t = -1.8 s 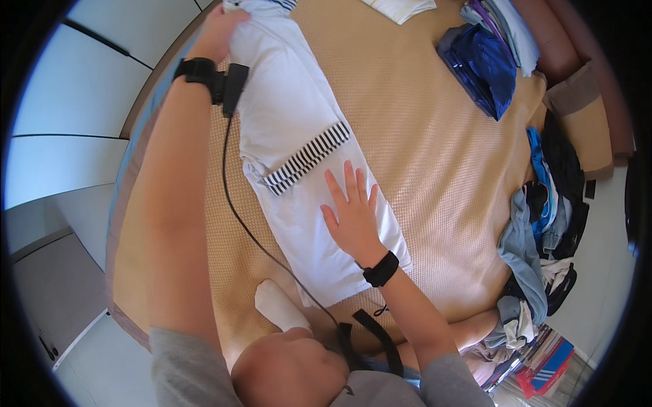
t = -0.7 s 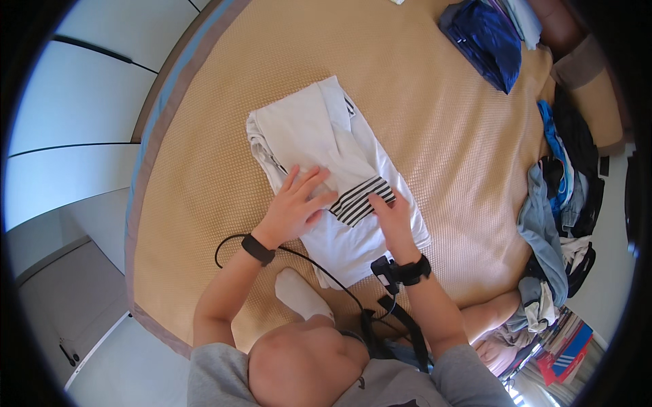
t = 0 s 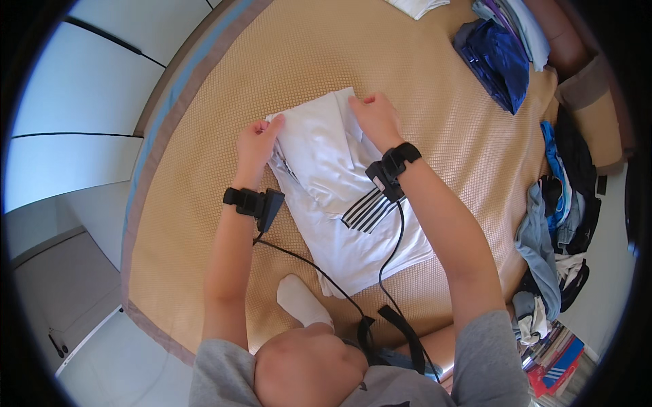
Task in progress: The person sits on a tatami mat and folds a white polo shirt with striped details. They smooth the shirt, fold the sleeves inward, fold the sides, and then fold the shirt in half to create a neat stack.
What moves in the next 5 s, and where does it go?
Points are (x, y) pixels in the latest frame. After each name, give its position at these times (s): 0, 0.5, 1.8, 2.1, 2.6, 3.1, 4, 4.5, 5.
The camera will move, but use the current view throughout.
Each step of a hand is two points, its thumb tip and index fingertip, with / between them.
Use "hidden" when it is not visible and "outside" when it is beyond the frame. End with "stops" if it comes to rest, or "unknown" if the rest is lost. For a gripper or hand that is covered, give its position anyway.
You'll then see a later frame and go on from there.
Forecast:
left hand: (281, 117)/(273, 136) (241, 122)/(240, 135) (248, 130)/(247, 117) (255, 126)/(260, 111) (263, 122)/(260, 116) (312, 131)/(324, 111) (349, 126)/(359, 98) (272, 136)/(262, 150) (273, 115)/(271, 128)
right hand: (352, 101)/(365, 109) (357, 87)/(370, 94) (298, 197)/(301, 178) (301, 195)/(300, 185) (334, 214)/(332, 193) (376, 168)/(383, 157) (383, 196)/(391, 175) (382, 151)/(385, 142) (354, 94)/(359, 102)

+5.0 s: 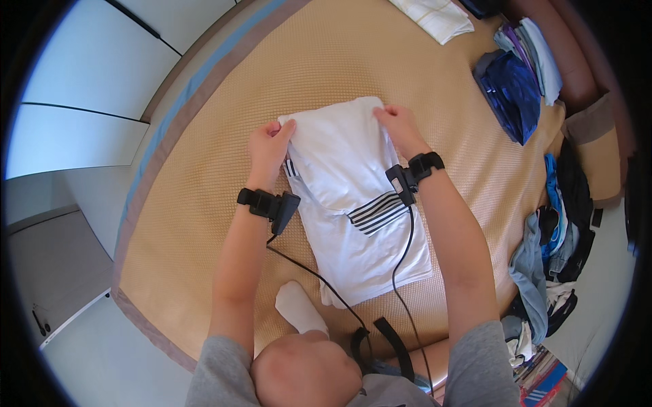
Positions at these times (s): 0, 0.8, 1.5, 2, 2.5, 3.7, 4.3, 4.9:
left hand: (294, 122)/(289, 134) (291, 117)/(288, 130) (289, 122)/(285, 135) (286, 124)/(286, 134) (361, 156)/(360, 119) (369, 177)/(374, 131) (370, 181)/(373, 133) (381, 216)/(383, 201)
right hand: (374, 111)/(377, 119) (397, 132)/(405, 122) (383, 215)/(383, 197) (383, 216)/(385, 197) (379, 215)/(382, 196) (375, 166)/(374, 146) (371, 168)/(370, 146) (361, 134)/(354, 113)

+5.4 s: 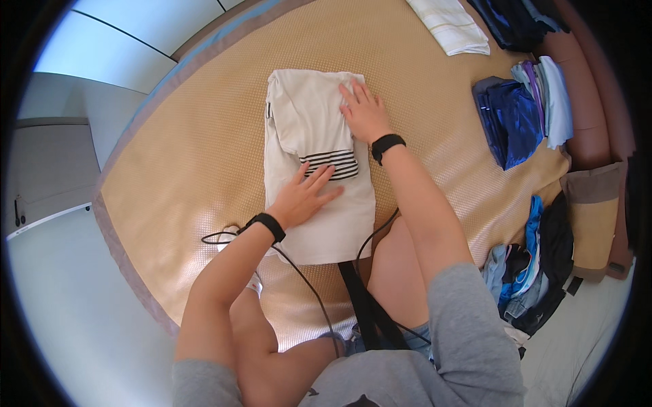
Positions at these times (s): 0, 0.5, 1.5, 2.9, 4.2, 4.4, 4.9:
left hand: (321, 204)/(340, 191) (286, 248)/(284, 238) (269, 247)/(265, 246) (267, 250)/(259, 250) (236, 142)/(232, 159) (254, 115)/(257, 130) (282, 126)/(268, 117)
right hand: (341, 109)/(340, 87) (320, 235)/(319, 217) (276, 260)/(272, 252) (354, 242)/(362, 235) (374, 180)/(370, 180) (371, 145)/(369, 149) (377, 136)/(372, 138)

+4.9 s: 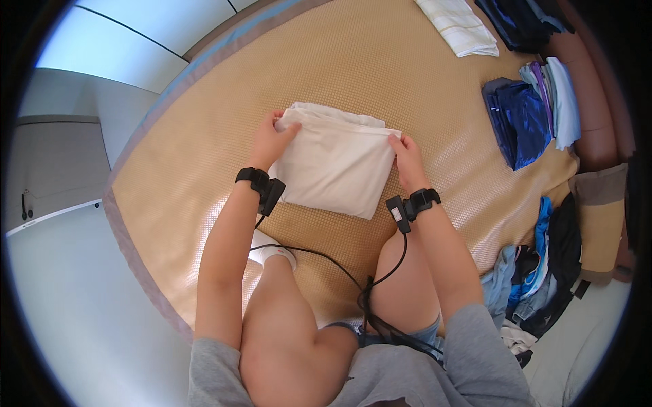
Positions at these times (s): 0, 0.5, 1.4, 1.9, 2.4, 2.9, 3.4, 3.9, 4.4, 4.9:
left hand: (299, 124)/(284, 115) (291, 107)/(281, 107) (272, 197)/(263, 198) (259, 189)/(251, 191) (257, 186)/(256, 188) (318, 160)/(322, 135) (312, 149)/(305, 121) (285, 141)/(281, 147) (291, 140)/(288, 148) (294, 136)/(287, 144)
right hand: (391, 136)/(386, 138) (386, 128)/(386, 136) (330, 165)/(345, 142) (325, 170)/(336, 145) unknown

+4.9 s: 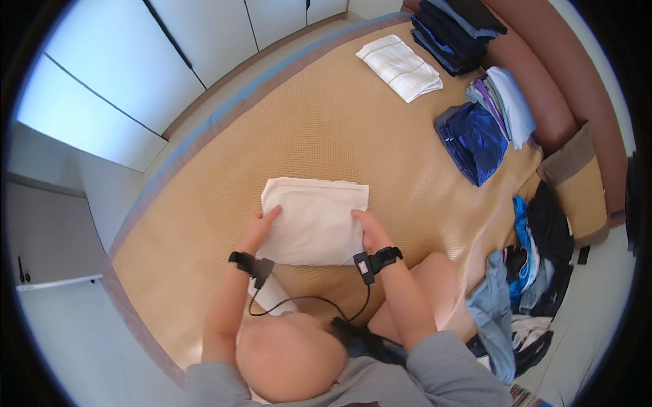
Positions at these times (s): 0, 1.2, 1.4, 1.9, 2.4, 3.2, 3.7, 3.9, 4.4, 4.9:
white polo shirt with striped trim: (316, 222) (514, 119) (522, 118) (517, 95) (505, 98) stops
left hand: (280, 209)/(275, 216) (495, 82)/(486, 84) (507, 81)/(501, 82) (504, 66)/(498, 55) (496, 96)/(498, 86) (487, 92)/(487, 83) (494, 102)/(500, 84) (479, 128)/(485, 107) (416, 141)/(423, 122) (435, 199)/(434, 188)
right hand: (352, 211)/(345, 210) (536, 142)/(530, 138) (542, 142)/(537, 139) (535, 123)/(537, 126) (509, 104)/(516, 103) (500, 99)/(508, 97) (513, 172)/(519, 177) (477, 216)/(492, 221) (466, 221)/(481, 228) (472, 217)/(486, 222)

